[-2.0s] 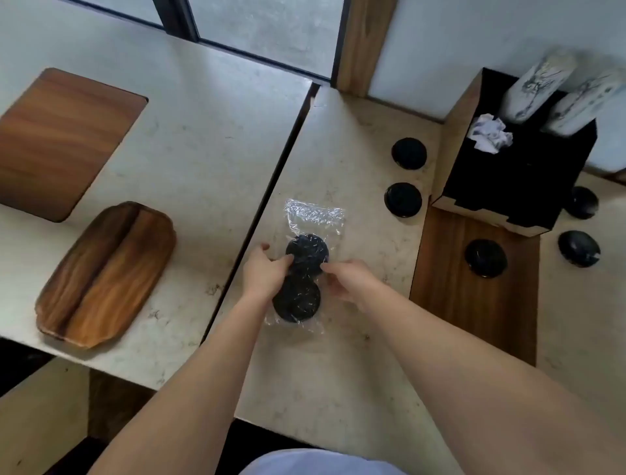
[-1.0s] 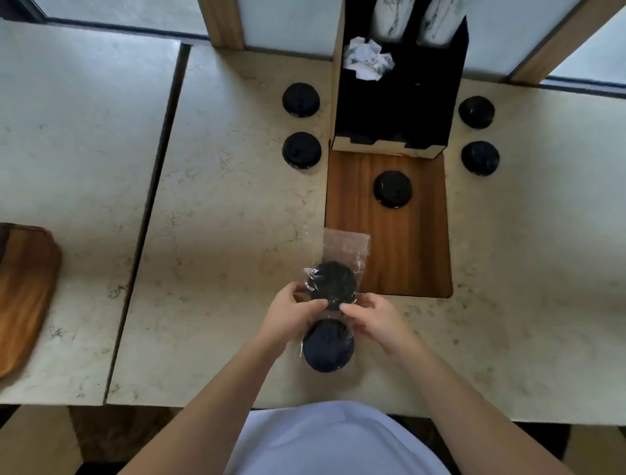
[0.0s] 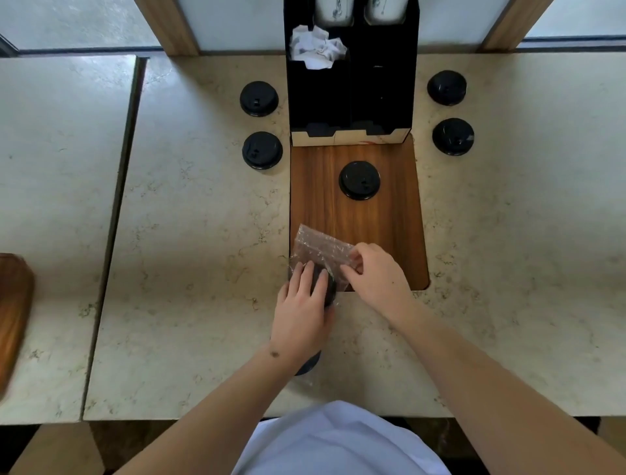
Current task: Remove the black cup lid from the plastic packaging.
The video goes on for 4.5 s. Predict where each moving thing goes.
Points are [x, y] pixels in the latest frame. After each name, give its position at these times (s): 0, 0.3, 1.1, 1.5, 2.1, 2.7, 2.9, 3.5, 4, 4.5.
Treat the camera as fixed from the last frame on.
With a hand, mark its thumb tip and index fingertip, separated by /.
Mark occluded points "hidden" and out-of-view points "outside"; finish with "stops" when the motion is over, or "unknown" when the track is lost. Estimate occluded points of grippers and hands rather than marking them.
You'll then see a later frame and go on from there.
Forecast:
clear plastic bag: [319, 262] [320, 260] [285, 272] [283, 271] [293, 269] [294, 271] [293, 272] [290, 276] stops
black cup lid: [323, 284] [320, 283] [300, 263] [300, 264] [297, 267] [295, 271] [296, 272] [287, 278] [290, 279] [295, 278]
black cup lid: [308, 361] [294, 352] [235, 288] [235, 286] [236, 288] [234, 290] [233, 289] [218, 293] [220, 294] [227, 294]
left hand: [334, 301]/[323, 268] [322, 307]/[321, 272] [308, 269]/[310, 243] [315, 278]/[315, 247] [315, 279]/[314, 252] [312, 281]/[310, 256] [311, 286]/[312, 258] [296, 298]/[270, 255] [295, 302]/[277, 257] [300, 299]/[282, 257]
right hand: [343, 264]/[348, 255] [339, 265]/[342, 252] [325, 236]/[317, 232] [333, 242]/[333, 247] [332, 247]/[349, 255] [353, 260]/[354, 274] [363, 266]/[369, 273] [354, 268]/[345, 261] [328, 273]/[323, 271] [307, 269]/[315, 272]

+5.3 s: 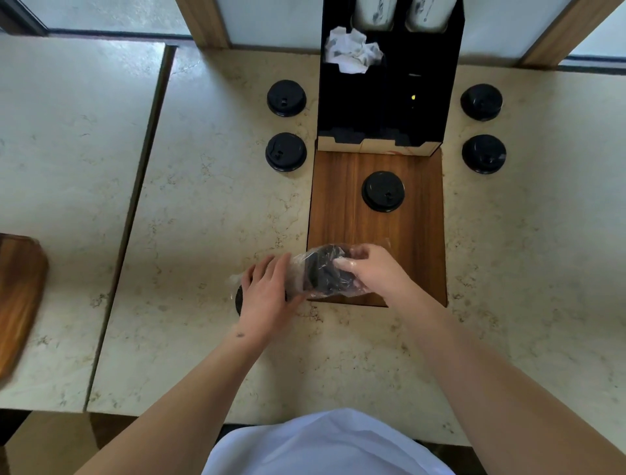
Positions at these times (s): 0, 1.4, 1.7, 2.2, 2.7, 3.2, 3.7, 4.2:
clear plastic bag: [303, 274] [287, 184] [300, 175] [326, 238] [330, 284] [343, 280] [353, 266] [344, 268]
black cup lid: [330, 269] [331, 129] [343, 123] stops
black cup lid: [245, 298] [259, 235] [268, 224] [274, 262] [298, 293] [321, 280] [332, 267] [357, 261]
left hand: [309, 289]/[289, 256] [277, 245]/[242, 215] [281, 239]/[254, 204] [278, 283]/[271, 234] [301, 310]/[268, 268] [304, 287]/[307, 284] [308, 256]/[321, 258] [282, 246]/[291, 251]
right hand: [333, 261]/[345, 253] [340, 133]/[342, 143] [362, 92]/[367, 84] [367, 238]/[360, 236] [336, 286]/[327, 280] [335, 273]/[342, 271] [346, 263]/[349, 258] [379, 271]/[378, 254]

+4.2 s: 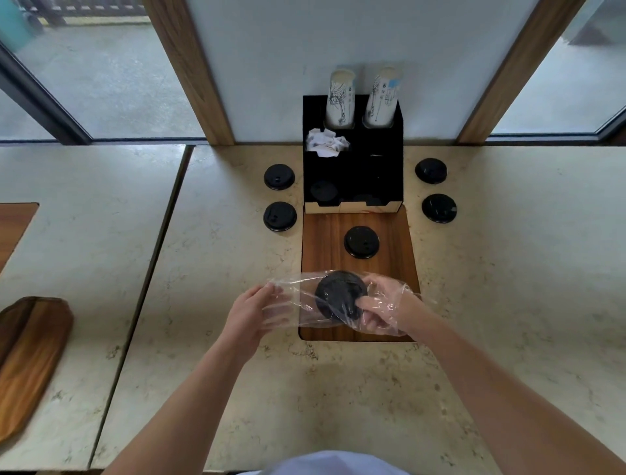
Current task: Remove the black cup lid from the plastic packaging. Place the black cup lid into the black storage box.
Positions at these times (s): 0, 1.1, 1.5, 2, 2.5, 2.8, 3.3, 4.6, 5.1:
clear plastic bag: [331, 302] [309, 319] [281, 308] [285, 294] [324, 269] [326, 251] [331, 253] [322, 255] [287, 280]
black cup lid: [341, 296] [355, 322] [340, 292] [345, 270] [396, 206] [378, 186] [374, 189] stops
left hand: [278, 286]/[286, 291] [265, 304]/[273, 308] [235, 319]/[235, 319] [244, 314]/[242, 311] [278, 288]/[274, 287] [284, 272]/[281, 270] [287, 269]/[287, 266] [278, 284]/[276, 281] [242, 307]/[247, 313]
right hand: [359, 301]/[358, 290] [355, 307]/[351, 305] [347, 288]/[344, 280] [352, 270]/[349, 266] [400, 206]/[403, 205] [380, 184]/[385, 187] [378, 183]/[381, 185] [389, 218]/[391, 217] [321, 259]/[319, 259]

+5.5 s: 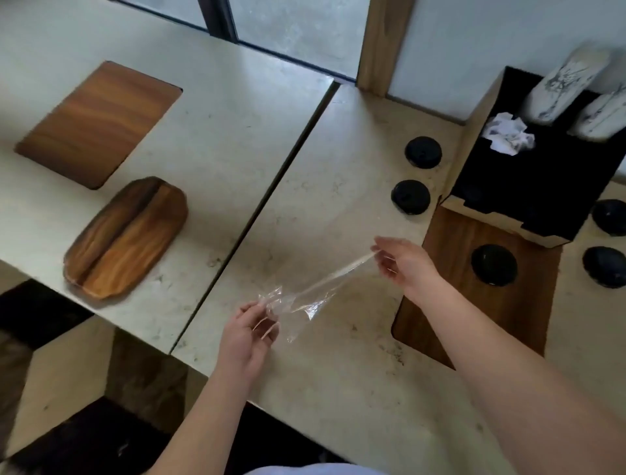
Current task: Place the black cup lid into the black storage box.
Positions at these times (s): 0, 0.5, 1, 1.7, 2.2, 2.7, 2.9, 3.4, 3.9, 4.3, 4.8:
clear plastic bag: [318, 289] [272, 277] [279, 276] [279, 263] stops
black cup lid: [494, 264] [494, 264] [494, 264] [494, 264] [494, 265] [491, 246] [488, 245] [538, 252] [541, 256] [547, 263] [557, 252]
black cup lid: [604, 266] [604, 266] [604, 266] [604, 266] [604, 266] [604, 266] [604, 266] [605, 264] [622, 256] [569, 258] [565, 243]
left hand: [267, 305]/[260, 305] [216, 320]/[194, 309] [273, 328]/[272, 298] [391, 290]/[399, 289] [485, 266]/[477, 262] [480, 245]/[461, 236] [486, 237]/[480, 236] [550, 248]/[530, 241] [555, 225]/[557, 245] [559, 234]/[573, 245] [573, 219]/[586, 227]
right hand: [374, 241]/[376, 244] [321, 220]/[339, 209] [282, 276]/[281, 247] [433, 273]/[427, 271] [513, 271]/[519, 267] [512, 248]/[522, 244] [508, 240]/[510, 245] [594, 272]/outside [603, 254]/outside [570, 261]/[594, 245] [625, 227]/outside

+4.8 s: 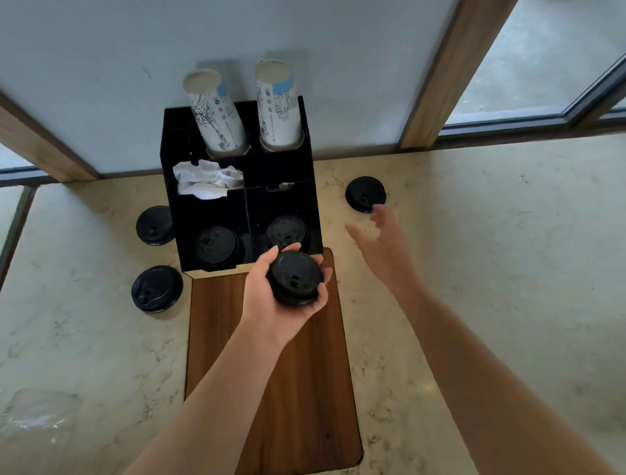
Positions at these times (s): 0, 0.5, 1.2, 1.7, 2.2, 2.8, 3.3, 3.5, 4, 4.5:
black cup lid: [294, 287] [279, 258] hidden hidden hidden hidden hidden hidden hidden hidden
black cup lid: [295, 275] [281, 248] [221, 297] hidden hidden hidden hidden hidden hidden hidden
black cup lid: [366, 194] [361, 191] [235, 290] [103, 343] [48, 366] hidden hidden hidden hidden hidden
black cup lid: [156, 289] [156, 289] [156, 289] [156, 289] [137, 291] [49, 360] [52, 373] [45, 371] [24, 382] [53, 311]
left hand: [285, 249]/[306, 247] [261, 223]/[291, 222] [202, 266]/[240, 260] [79, 321]/[107, 306] [3, 348]/[52, 332] [29, 350]/[84, 333] [14, 354]/[90, 343] [13, 353]/[83, 341] outside/[77, 337] [12, 292]/[71, 288]
right hand: [345, 222]/[371, 206] [348, 201]/[378, 172] [212, 316]/[219, 245] [118, 286]/[144, 256] [123, 311]/[146, 273] [7, 370]/[38, 344] outside/[35, 358] outside/[25, 356] outside/[15, 380] [60, 243]/[97, 224]

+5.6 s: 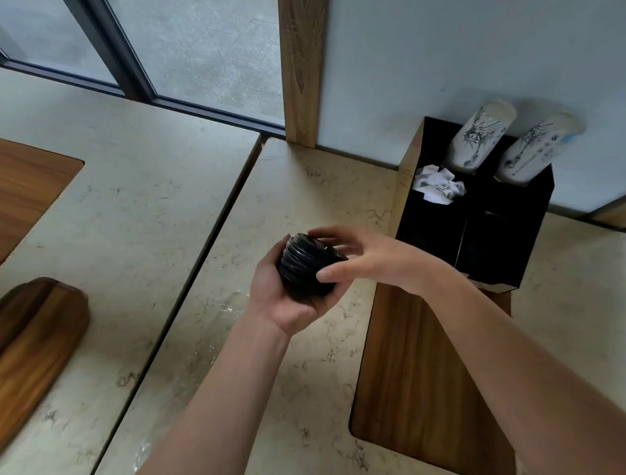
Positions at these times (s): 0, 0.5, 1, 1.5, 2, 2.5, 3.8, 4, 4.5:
black cup lid: [317, 261] [344, 332] [384, 316] [370, 334] [391, 340] [451, 315] [462, 313] [418, 323] [398, 327]
left hand: [299, 235]/[332, 241] [332, 318]/[365, 319] [346, 323]/[381, 331] [368, 315]/[396, 326] [391, 336]/[416, 334] [389, 329]/[432, 334] [409, 340]/[447, 338] [404, 340]/[447, 342] [398, 324]/[426, 329]
right hand: [316, 274]/[305, 235] [347, 375]/[347, 311] [386, 352]/[387, 313] [360, 371]/[371, 303] [389, 365]/[388, 319] [492, 310]/[437, 322] [476, 333]/[462, 306] [418, 379]/[429, 318] [399, 403]/[403, 313]

